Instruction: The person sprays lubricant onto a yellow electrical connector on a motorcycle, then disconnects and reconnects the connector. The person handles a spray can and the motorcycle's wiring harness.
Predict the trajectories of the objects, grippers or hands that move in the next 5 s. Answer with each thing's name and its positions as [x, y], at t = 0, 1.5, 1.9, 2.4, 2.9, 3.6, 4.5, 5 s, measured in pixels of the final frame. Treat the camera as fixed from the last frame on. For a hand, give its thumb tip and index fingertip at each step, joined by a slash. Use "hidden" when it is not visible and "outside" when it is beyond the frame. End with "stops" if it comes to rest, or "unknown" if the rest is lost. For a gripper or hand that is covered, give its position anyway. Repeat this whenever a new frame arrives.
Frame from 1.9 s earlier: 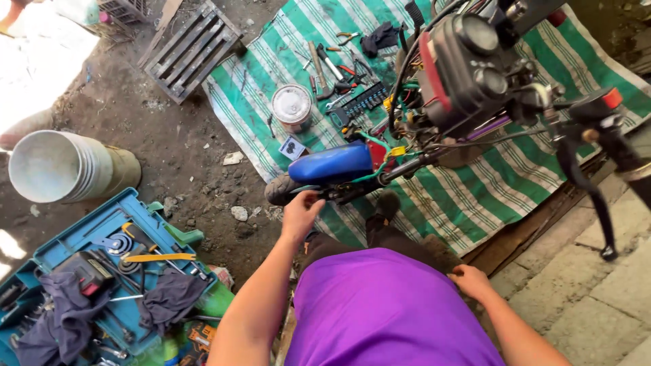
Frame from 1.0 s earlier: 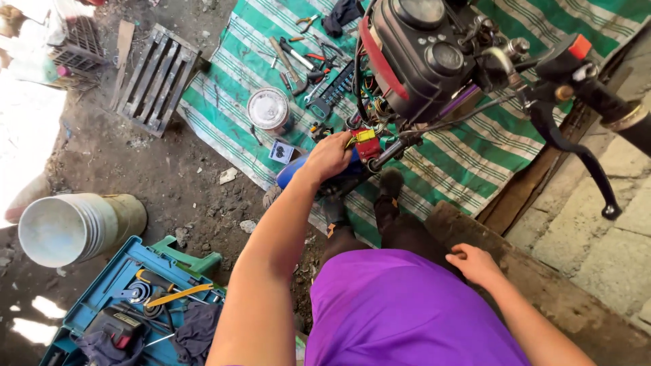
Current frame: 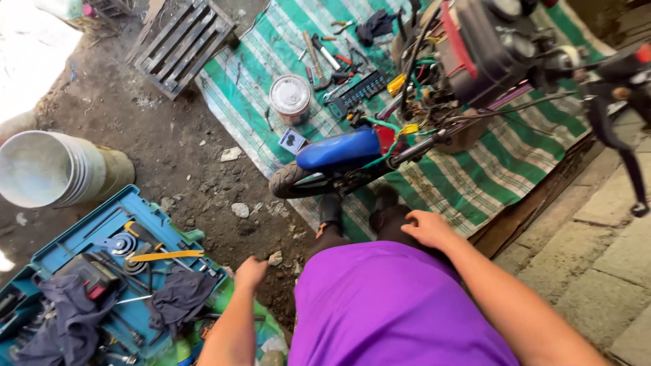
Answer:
red and white lubricant spray can: hidden outside outside [313, 190] [436, 176] [424, 150] stops
left hand: [268, 260]/[263, 258] outside [205, 339]/[194, 359] [327, 212]/[301, 178] [374, 190]/[366, 170] [302, 171]/[298, 170] [309, 175]/[305, 173] [309, 177]/[305, 175]
right hand: [402, 226]/[406, 218] [318, 228]/[320, 218] [322, 222]/[324, 213] [329, 218]/[328, 167] [415, 172]/[452, 143] [415, 128]/[449, 98] [418, 123]/[452, 96] [423, 123]/[459, 98]

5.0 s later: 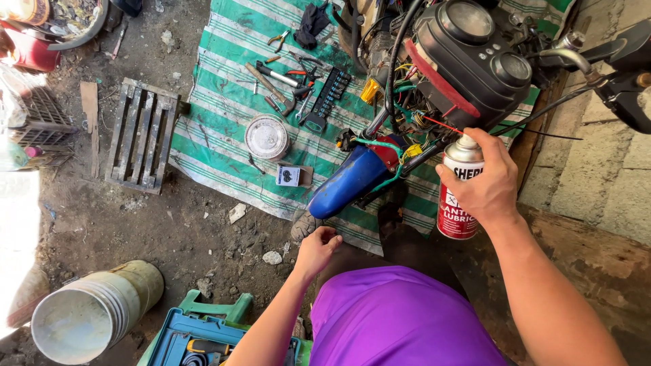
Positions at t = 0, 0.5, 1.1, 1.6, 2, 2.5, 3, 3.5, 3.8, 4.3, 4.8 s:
red and white lubricant spray can: [460, 190] [455, 190] [457, 193] [459, 193] [460, 194] [484, 213] [501, 232] [505, 224] [459, 207] [427, 201] [426, 203]
left hand: [341, 237]/[334, 232] [342, 238]/[335, 234] [341, 241]/[333, 236] [341, 242]/[334, 238] [342, 245]/[335, 239] [349, 245]/[343, 239] [477, 263]/[454, 246] [466, 281]/[447, 267] [418, 284]/[407, 271] [365, 283]/[359, 273] [360, 286]/[350, 274]
right hand: [441, 164]/[469, 130] [436, 164]/[465, 129] [439, 167]/[467, 132] [442, 167]/[471, 132] [442, 168]/[471, 133] [456, 190]/[495, 150] [465, 234]/[471, 187] [464, 212]/[482, 183] [431, 189]/[448, 166] [412, 183]/[424, 159] [409, 185]/[422, 158]

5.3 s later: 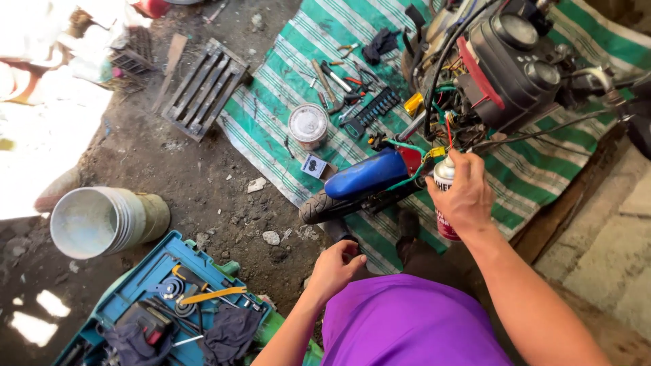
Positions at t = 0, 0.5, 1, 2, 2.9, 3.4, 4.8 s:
red and white lubricant spray can: [446, 195] [398, 266] outside outside hidden hidden hidden
yellow plug with green cable and switch: [432, 154] [432, 154] [432, 154] [432, 154] [431, 153] [445, 136] [464, 155]
yellow wiring harness socket: [440, 150] [440, 150] [440, 150] [440, 150] [442, 148] [461, 132] [472, 143]
left hand: [366, 257]/[357, 247] [413, 268]/[384, 244] [298, 364]/outside [319, 285]/[313, 287] [424, 163]/[419, 157] [430, 149]/[418, 157] [437, 181]/[440, 198]
right hand: [429, 182]/[451, 153] [395, 281]/[390, 227] [400, 301]/[377, 283] [435, 261]/[433, 244] [482, 284]/[481, 274] [448, 258]/[448, 245] [452, 162]/[447, 165]

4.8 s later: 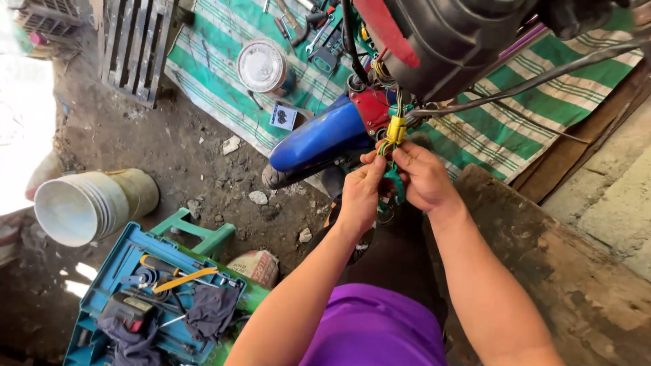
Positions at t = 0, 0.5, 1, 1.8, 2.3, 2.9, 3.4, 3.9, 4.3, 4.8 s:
yellow plug with green cable and switch: [394, 137] [396, 134] [401, 132] [401, 135] [403, 133] [401, 136] [409, 133] [407, 135] [406, 197] [418, 162]
left hand: [382, 158]/[389, 179] [363, 155]/[359, 151] [414, 136]/[397, 120] [403, 132]/[406, 133] [406, 136]/[411, 137] [395, 129]/[407, 134] [407, 126]/[421, 139] [402, 129]/[417, 141] [399, 119]/[419, 131] [398, 112]/[406, 120]
right hand: [385, 143]/[378, 148] [387, 151]/[391, 136] [392, 149]/[387, 131] [396, 144]/[390, 162] [402, 141]/[395, 164] [404, 144]/[391, 172] [409, 143]/[399, 172] [404, 144]/[399, 176] [405, 205]/[391, 219] [411, 167]/[407, 201]

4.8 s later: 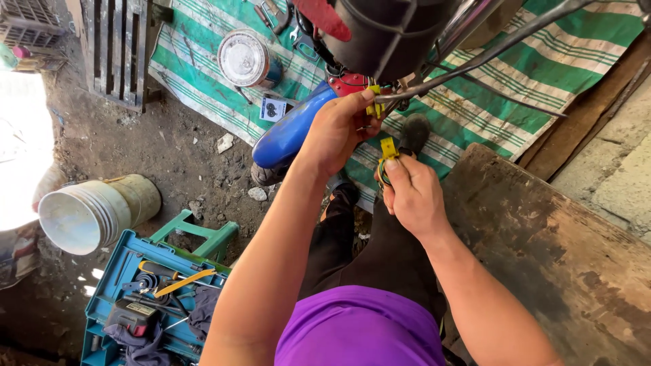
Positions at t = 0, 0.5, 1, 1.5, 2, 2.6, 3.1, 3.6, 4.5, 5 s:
yellow plug with green cable and switch: [389, 150] [420, 245] [401, 190] [391, 159] [396, 171] [387, 165] [384, 169] [406, 161] [418, 141] [429, 137]
yellow wiring harness socket: [374, 102] [376, 113] [354, 98] [367, 90] [366, 73] [370, 71] [367, 70] [349, 74] [339, 63] [341, 58]
left hand: [372, 94]/[382, 102] [373, 96]/[380, 100] [347, 81]/[373, 88] [355, 78]/[375, 81] [357, 61]/[371, 76] [357, 59]/[375, 69] [354, 80]/[357, 46] [364, 86]/[346, 59] [350, 68]/[334, 53] [354, 58]/[333, 53]
right hand: [389, 156]/[387, 193] [410, 247]/[394, 258] [403, 197]/[403, 233] [390, 172]/[393, 204] [394, 184]/[390, 208] [384, 177]/[381, 201] [379, 179]/[380, 204] [401, 174]/[409, 204] [414, 151]/[416, 180] [424, 150]/[424, 178]

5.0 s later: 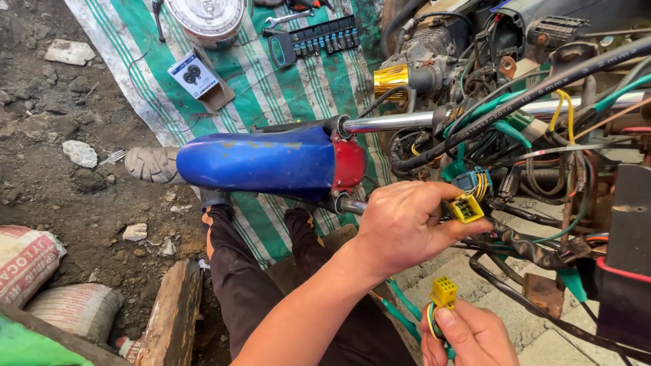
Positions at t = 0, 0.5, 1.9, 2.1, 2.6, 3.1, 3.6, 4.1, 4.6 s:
yellow plug with green cable and switch: [444, 294] [442, 293] [427, 344] [419, 343] [425, 309] [424, 297] [405, 263] [404, 263] [414, 270]
yellow wiring harness socket: [466, 208] [458, 234] [450, 240] [461, 229] [454, 254] [419, 248] [411, 248] [405, 245] [402, 246]
left hand: [489, 227]/[457, 194] [476, 251]/[457, 216] [461, 263]/[454, 221] [472, 251]/[459, 210] [424, 261]/[452, 240] [439, 231]/[418, 237] [428, 231]/[416, 233] [419, 227]/[411, 231] [413, 227]/[406, 233]
right hand: [438, 306]/[419, 327] [436, 305]/[419, 330] [421, 358]/[400, 364] [415, 358]/outside [421, 325]/[408, 357] [417, 305]/[401, 346] [401, 275]/[388, 300] [401, 276]/[387, 298] [412, 277]/[394, 303]

